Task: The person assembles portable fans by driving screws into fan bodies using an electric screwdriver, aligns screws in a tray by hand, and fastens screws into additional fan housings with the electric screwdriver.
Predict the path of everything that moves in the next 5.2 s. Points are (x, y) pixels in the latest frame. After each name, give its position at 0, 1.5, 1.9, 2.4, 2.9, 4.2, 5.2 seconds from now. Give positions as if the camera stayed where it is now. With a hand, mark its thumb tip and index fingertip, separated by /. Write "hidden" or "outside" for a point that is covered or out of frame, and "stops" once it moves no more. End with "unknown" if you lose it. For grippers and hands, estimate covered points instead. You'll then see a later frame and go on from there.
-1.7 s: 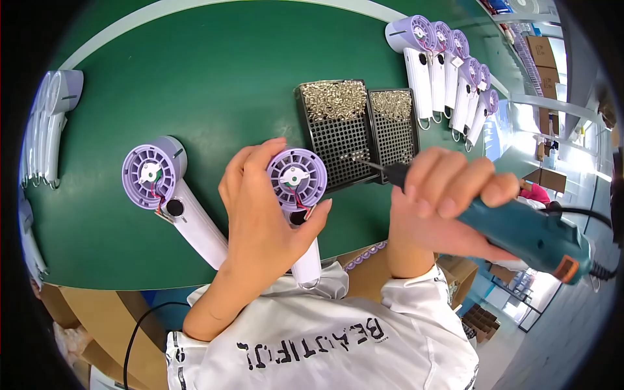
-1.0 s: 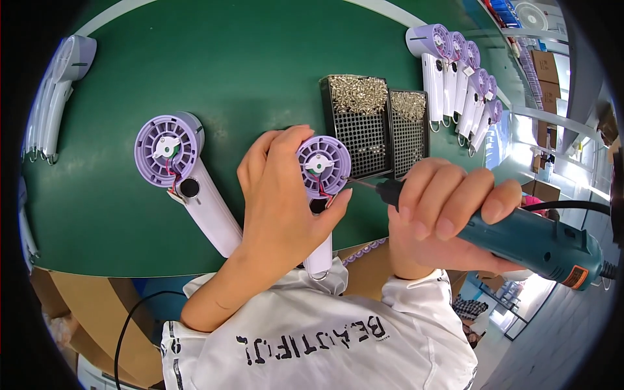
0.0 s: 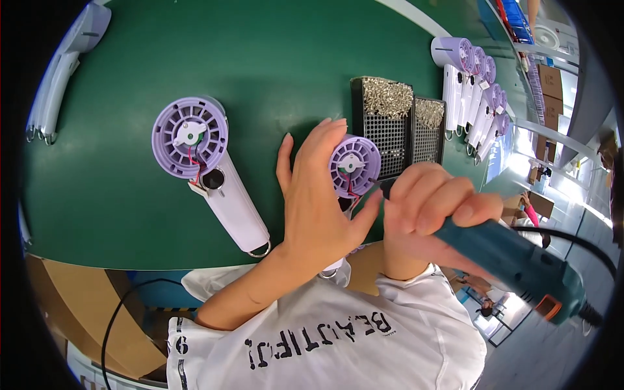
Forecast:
teal electric screwdriver: (483, 246) (508, 194) (528, 225) (515, 217) (509, 210) (529, 259) (530, 262)
purple and white handheld fan: (344, 199) (321, 201) (326, 196) (342, 196) (344, 195) (348, 211) (348, 211)
left hand: (367, 196)/(346, 128) (327, 195)/(313, 134) (333, 195)/(331, 133) (346, 193)/(338, 133) (344, 196)/(339, 134) (354, 211)/(362, 202) (359, 213)/(366, 204)
right hand: (499, 289)/(464, 218) (511, 230)/(500, 170) (538, 265)/(541, 207) (546, 254)/(530, 200) (534, 251)/(502, 185) (537, 286)/(514, 249) (539, 287)/(515, 257)

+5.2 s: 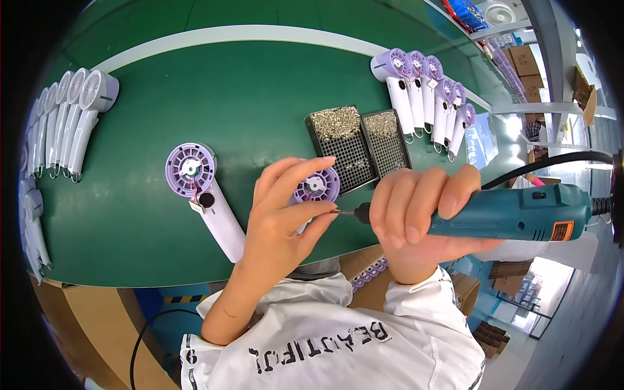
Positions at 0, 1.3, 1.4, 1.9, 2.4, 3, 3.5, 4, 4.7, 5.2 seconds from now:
teal electric screwdriver: (486, 214) (404, 145) (383, 168) (360, 169) (324, 99) (428, 193) (420, 195) (422, 211) (364, 238) (362, 245)
purple and white handheld fan: (306, 214) (293, 210) (291, 210) (291, 218) (274, 202) (288, 178) (302, 153) stops
left hand: (328, 218)/(329, 208) (302, 226)/(275, 178) (299, 226)/(273, 181) (300, 228)/(274, 180) (277, 202)/(253, 154) (286, 161)/(257, 96) (289, 212)/(252, 164) (338, 258)/(336, 217) (347, 269)/(345, 240) (346, 273)/(347, 258)
right hand: (517, 241)/(452, 208) (417, 173)/(332, 148) (384, 160)/(324, 151) (343, 170)/(319, 171) (353, 134)/(306, 100) (440, 203)/(423, 179) (429, 201)/(415, 181) (431, 212)/(414, 195) (432, 359)/(425, 366) (416, 355)/(417, 364)

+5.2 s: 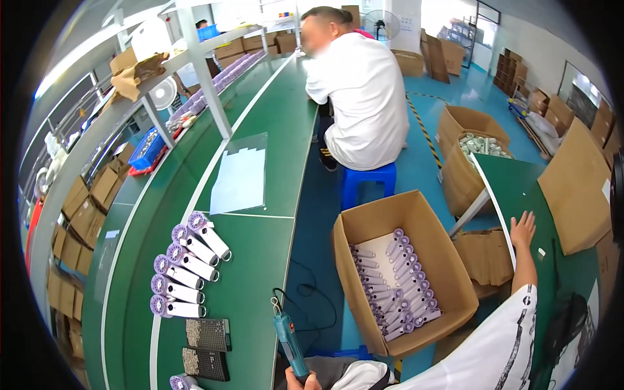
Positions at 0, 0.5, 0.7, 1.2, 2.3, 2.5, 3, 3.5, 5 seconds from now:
teal electric screwdriver: (294, 354) (300, 372) (296, 379) (294, 358) (185, 344) (188, 351) stops
purple and white handheld fan: (193, 387) (193, 387) (193, 387) (193, 387) outside outside outside outside outside
left hand: (313, 375)/(304, 367) (309, 389)/(296, 379) outside/(300, 387) (315, 382)/(300, 374) (214, 388)/outside (230, 389)/outside unknown
right hand: (513, 217)/(527, 211) (354, 176)/(350, 161) (292, 182)/(291, 175) (297, 321)/(292, 318) (197, 343)/(179, 351) (195, 352)/(181, 355) (185, 357)/(179, 357) (186, 359)/(176, 356) (188, 357)/(181, 350)

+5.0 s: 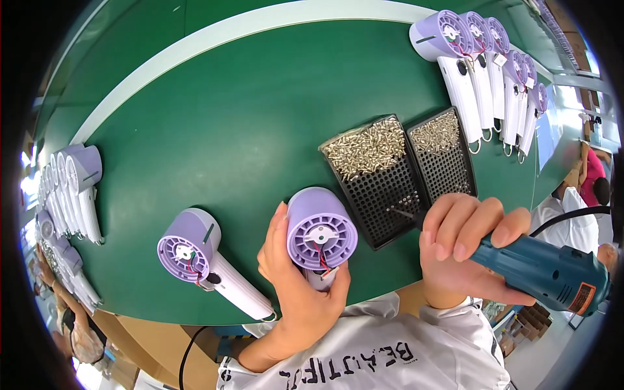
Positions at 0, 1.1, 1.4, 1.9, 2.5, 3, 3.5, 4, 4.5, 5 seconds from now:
teal electric screwdriver: (512, 261) (518, 257) (519, 258) (522, 304) outside (491, 373) (511, 266) (481, 310) (489, 378) (539, 274)
purple and white handheld fan: (321, 255) (321, 258) (319, 259) (324, 258) (324, 258) (324, 258) (333, 246) (335, 245) (327, 242) (310, 261)
left hand: (336, 264)/(281, 215) (340, 258)/(277, 212) (344, 259)/(276, 213) (374, 299)/(374, 289) (372, 308)/(370, 299) (341, 283)/(276, 242) (347, 280)/(304, 233) (348, 280)/(304, 220) (338, 280)/(296, 218) (329, 287)/(278, 232)
right hand: (529, 314)/(506, 236) (541, 305)/(516, 237) (541, 306)/(519, 237) (560, 319)/(548, 310) outside outside (517, 333)/(411, 216) (497, 369)/(379, 243) outside/(486, 389) (553, 314)/(552, 271)

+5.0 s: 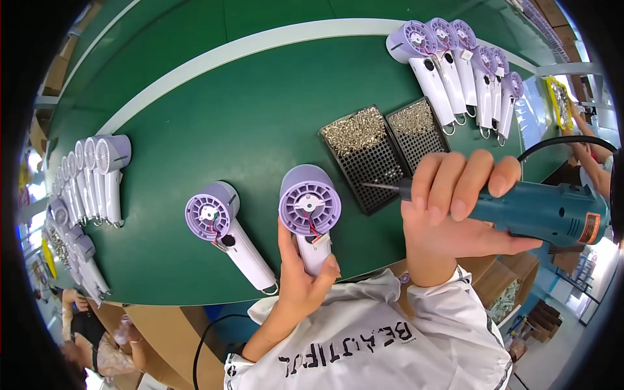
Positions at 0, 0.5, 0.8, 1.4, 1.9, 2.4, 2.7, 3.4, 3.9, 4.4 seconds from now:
teal electric screwdriver: (507, 206) (518, 189) (518, 183) (504, 172) (496, 174) (496, 188) (485, 202) (484, 197) (483, 182) (466, 174)
purple and white handheld fan: (312, 233) (258, 200) (259, 223) (318, 256) (324, 268) (320, 250) (321, 220) (324, 220) (323, 212) (310, 195)
left hand: (330, 259)/(285, 211) (250, 244)/(224, 205) (274, 256)/(247, 212) (335, 285)/(324, 249) (343, 294)/(329, 257) (337, 283)/(328, 250) (336, 244)/(328, 228) (342, 243)/(333, 227) (338, 237)/(327, 219) (316, 211)/(296, 211)
right hand: (541, 255)/(508, 188) (540, 237)/(518, 171) (539, 226)/(515, 163) (536, 217)/(494, 148) (539, 222)/(498, 150) (533, 243)/(481, 166) (519, 255)/(452, 174) (515, 252)/(444, 172) (508, 228)/(438, 164) (492, 208)/(422, 154)

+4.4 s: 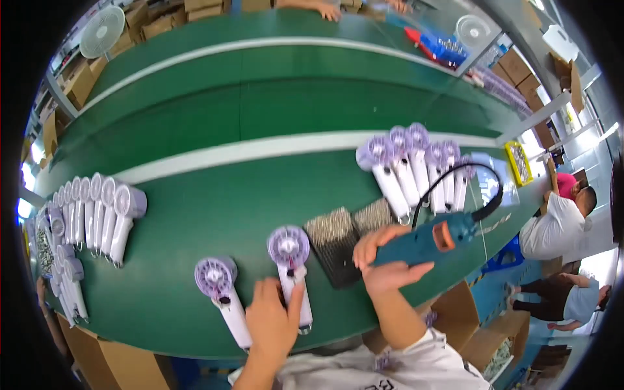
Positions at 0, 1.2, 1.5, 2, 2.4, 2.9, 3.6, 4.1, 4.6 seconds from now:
teal electric screwdriver: (414, 248) (448, 267) (443, 279) (395, 283) (368, 251) (322, 256) (291, 219) (448, 254) (447, 255)
purple and white handheld fan: (224, 298) (224, 298) (224, 298) (224, 298) (224, 298) (224, 298) (224, 298) (224, 298) (263, 302)
left hand: (296, 286)/(279, 286) (337, 292)/(335, 277) (340, 300)/(336, 294) (308, 288)/(269, 254) (316, 293)/(280, 263) (323, 298)/(288, 268) (309, 289)/(279, 262) (224, 290)/(180, 244) (279, 295)/(246, 257)
right hand: (437, 268)/(380, 238) (483, 287)/(429, 254) (491, 290)/(431, 274) (449, 324)/(340, 270) (417, 299)/(305, 239) (348, 292)/(275, 241) (285, 240)/(252, 227) (475, 293)/(434, 233) (466, 295)/(423, 237)

